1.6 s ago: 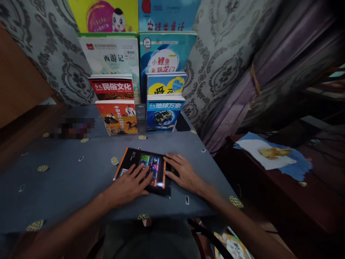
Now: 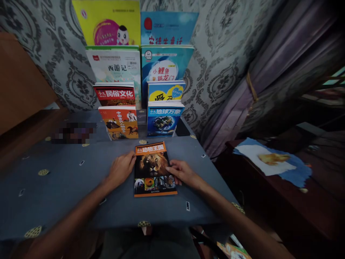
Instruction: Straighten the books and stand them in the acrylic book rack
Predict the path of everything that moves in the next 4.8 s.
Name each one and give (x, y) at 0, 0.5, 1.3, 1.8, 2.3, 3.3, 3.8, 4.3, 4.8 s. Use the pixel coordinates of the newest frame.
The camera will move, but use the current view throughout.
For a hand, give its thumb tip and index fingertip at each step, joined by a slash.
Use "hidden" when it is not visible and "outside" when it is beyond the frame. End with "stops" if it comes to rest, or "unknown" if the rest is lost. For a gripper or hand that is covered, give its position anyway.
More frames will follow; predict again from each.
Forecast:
left hand: (134, 157)/(134, 160) (130, 157)/(138, 153) (130, 156)/(139, 151) (137, 156)/(144, 148) (139, 154)/(148, 148) (157, 157)/(166, 154) (162, 164)/(169, 163) (166, 175)/(172, 174) (171, 193)/(178, 193)
right hand: (164, 168)/(169, 170) (146, 158)/(143, 158) (140, 159)/(140, 149) (142, 159)/(141, 149) (148, 158)/(148, 149) (166, 145)/(160, 143) stops

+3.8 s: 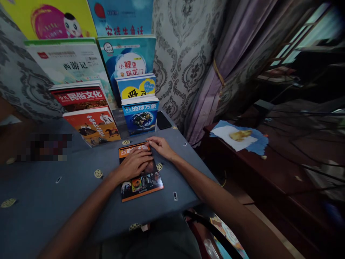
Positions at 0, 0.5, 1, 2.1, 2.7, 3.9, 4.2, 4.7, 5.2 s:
black and orange lion book: (139, 170) (139, 170) (138, 169) (137, 169) (137, 170) (131, 150) (131, 150) (135, 153) (133, 153)
left hand: (147, 162)/(154, 159) (152, 172)/(158, 169) (158, 189)/(164, 187) (119, 211)/(130, 200) (119, 195)/(126, 184) (113, 144)/(120, 140) (123, 149)/(126, 144) (129, 158)/(127, 150) (129, 157)/(128, 150)
right hand: (147, 141)/(144, 141) (147, 142)/(144, 141) (147, 142)/(144, 142) (133, 188)/(123, 181) (152, 188)/(147, 168) (145, 145)/(141, 140) (145, 149)/(143, 144) (149, 158)/(147, 148) (148, 155)/(144, 148)

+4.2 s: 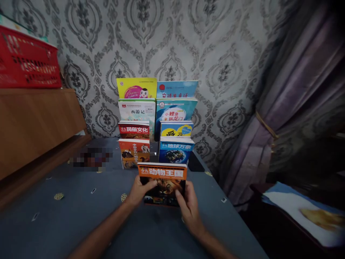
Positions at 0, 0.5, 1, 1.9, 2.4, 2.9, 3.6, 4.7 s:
black and orange lion book: (162, 185) (163, 189) (161, 188) (163, 188) (163, 187) (163, 186) (156, 175) (133, 152)
left hand: (157, 181)/(157, 177) (159, 193)/(156, 183) (159, 192)/(156, 184) (159, 193)/(157, 183) (158, 193)/(157, 183) (157, 191)/(156, 181) (143, 179)/(142, 169) (126, 154)/(123, 150)
right hand: (177, 189)/(174, 183) (177, 201)/(176, 189) (178, 197)/(173, 187) (178, 195)/(176, 185) (179, 194)/(176, 189) (179, 192)/(175, 190) (169, 183)/(166, 181) (147, 155)/(145, 155)

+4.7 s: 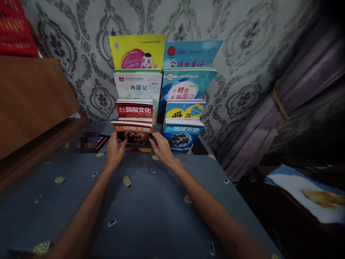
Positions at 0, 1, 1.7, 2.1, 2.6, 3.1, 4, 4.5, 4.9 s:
black book with orange edge: (93, 142) (93, 142) (93, 142) (93, 142) (93, 142) (93, 142) (88, 143) (88, 148) (92, 167)
left hand: (127, 138)/(122, 134) (124, 140)/(124, 133) (123, 139)/(123, 134) (123, 139)/(122, 129) (124, 140)/(122, 130) (123, 140)/(121, 131) (104, 147)/(98, 143) (103, 153)/(98, 152) (97, 161)/(94, 162)
right hand: (150, 139)/(147, 139) (152, 140)/(149, 137) (153, 139)/(149, 136) (153, 138)/(149, 137) (153, 138)/(151, 133) (152, 137)/(151, 132) (143, 153)/(140, 144) (143, 155)/(140, 146) (142, 157)/(137, 152)

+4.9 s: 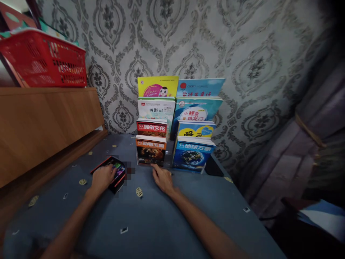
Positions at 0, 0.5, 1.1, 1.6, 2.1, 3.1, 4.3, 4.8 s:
black book with orange edge: (112, 173) (119, 180) (158, 197) (179, 196) (183, 196) (182, 196) (187, 196) (187, 197)
left hand: (115, 169)/(112, 170) (112, 173)/(107, 169) (140, 188)/(138, 184) (158, 185)/(158, 185) (157, 185)/(161, 178) (158, 185)/(161, 178) (193, 192)/(201, 190) (196, 192)/(202, 190)
right hand: (154, 170)/(150, 165) (156, 180)/(152, 176) (182, 186)/(177, 182) (185, 188)/(182, 188) (161, 189)/(158, 177) (168, 192)/(167, 180) (204, 185)/(197, 177) (203, 184)/(195, 178)

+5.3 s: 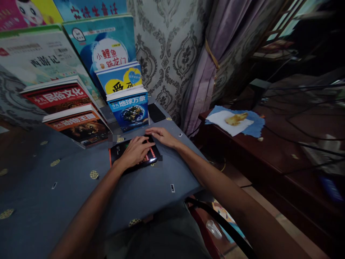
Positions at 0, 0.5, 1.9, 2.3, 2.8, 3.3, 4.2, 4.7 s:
left hand: (149, 147)/(155, 144) (150, 150)/(156, 146) (154, 165)/(159, 157) (155, 162)/(159, 153) (156, 155)/(161, 148) (150, 159)/(157, 155) (147, 165)/(154, 156) (141, 171)/(149, 161)
right hand: (150, 133)/(144, 131) (154, 138)/(148, 137) (161, 151)/(154, 150) (163, 151)/(156, 150) (165, 149)/(158, 147) (164, 159)/(156, 151) (156, 166)/(152, 154) (153, 168)/(150, 156)

